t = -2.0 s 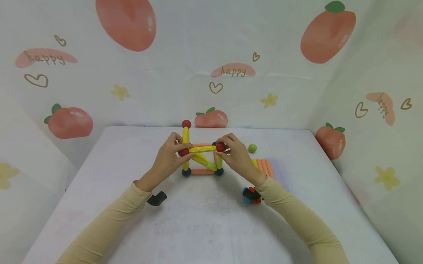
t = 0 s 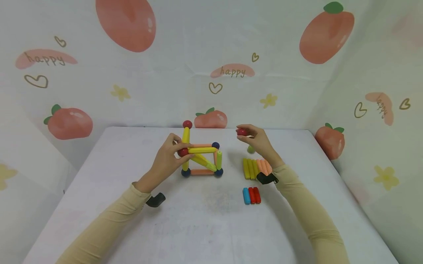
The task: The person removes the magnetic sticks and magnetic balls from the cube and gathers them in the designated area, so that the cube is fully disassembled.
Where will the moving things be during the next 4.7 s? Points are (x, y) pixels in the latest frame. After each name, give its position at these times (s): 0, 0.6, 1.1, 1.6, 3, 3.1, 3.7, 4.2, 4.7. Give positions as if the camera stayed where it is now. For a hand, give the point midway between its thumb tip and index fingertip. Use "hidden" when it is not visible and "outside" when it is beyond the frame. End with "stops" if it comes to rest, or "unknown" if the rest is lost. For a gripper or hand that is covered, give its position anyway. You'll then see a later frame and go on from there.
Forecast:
red magnetic ball: (241, 132) (257, 139) stops
long yellow magnetic stick: (202, 150) (202, 151) (203, 151) (203, 150) (198, 152) (198, 152) (203, 149) (210, 149) (230, 146)
right hand: (236, 132) (254, 139) (255, 144) (256, 144) (192, 151) (191, 152) (195, 147) (202, 143) (225, 138)

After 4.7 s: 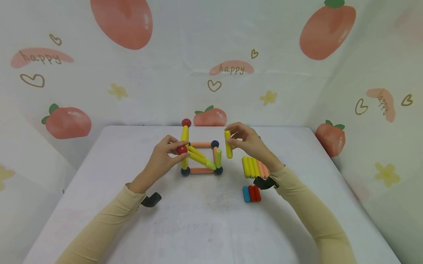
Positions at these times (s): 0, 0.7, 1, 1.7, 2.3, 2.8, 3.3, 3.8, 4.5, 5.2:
long yellow magnetic stick: (229, 144) (239, 157) (241, 160) (241, 163) stops
right hand: (224, 136) (237, 150) (238, 153) (237, 156) (237, 157) (238, 158) (228, 153) (215, 158) (212, 158) (216, 155)

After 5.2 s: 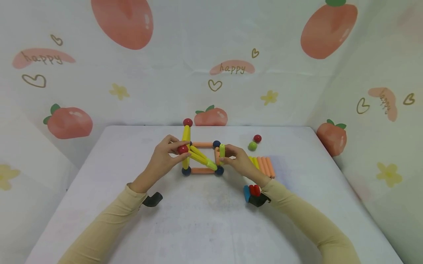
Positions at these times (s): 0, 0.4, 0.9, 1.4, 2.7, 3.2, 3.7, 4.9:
long light green magnetic stick: (222, 154) (232, 152) (250, 146) (267, 149) (275, 166) stops
right hand: (217, 155) (226, 152) (245, 145) (264, 143) (271, 162) (270, 162) (270, 155) (179, 151)

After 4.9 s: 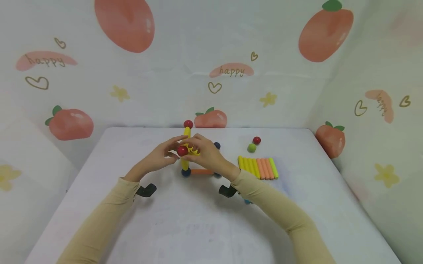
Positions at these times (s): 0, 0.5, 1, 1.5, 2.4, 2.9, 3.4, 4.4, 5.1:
red magnetic ball: (182, 150) (181, 150) (181, 150) (182, 148) (233, 134) (265, 136) (265, 141) stops
left hand: (179, 148) (186, 148) stops
right hand: (179, 152) (176, 153) (177, 152) (177, 151) (231, 134) (264, 136) (264, 141) (265, 141) (220, 146)

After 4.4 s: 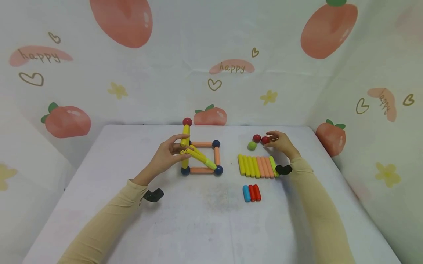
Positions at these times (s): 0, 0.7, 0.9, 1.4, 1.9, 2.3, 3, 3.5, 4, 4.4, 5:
long yellow magnetic stick: (196, 155) (196, 155) (196, 155) (196, 155) (199, 154) (205, 149) (231, 150) (237, 159) (238, 161) stops
right hand: (265, 139) (220, 145) (206, 154) (195, 158) (197, 157) (199, 149) (226, 147) (232, 154) (233, 155) stops

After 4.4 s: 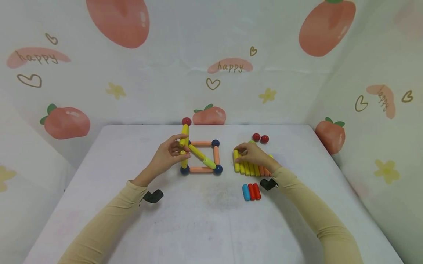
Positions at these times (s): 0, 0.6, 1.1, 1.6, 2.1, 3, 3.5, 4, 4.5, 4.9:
short light green magnetic stick: (210, 163) (210, 163) (210, 163) (209, 163) (211, 162) (221, 157) (251, 173) (263, 190) stops
right hand: (233, 155) (233, 156) (214, 158) (205, 163) (206, 164) (218, 156) (249, 171) (260, 187) stops

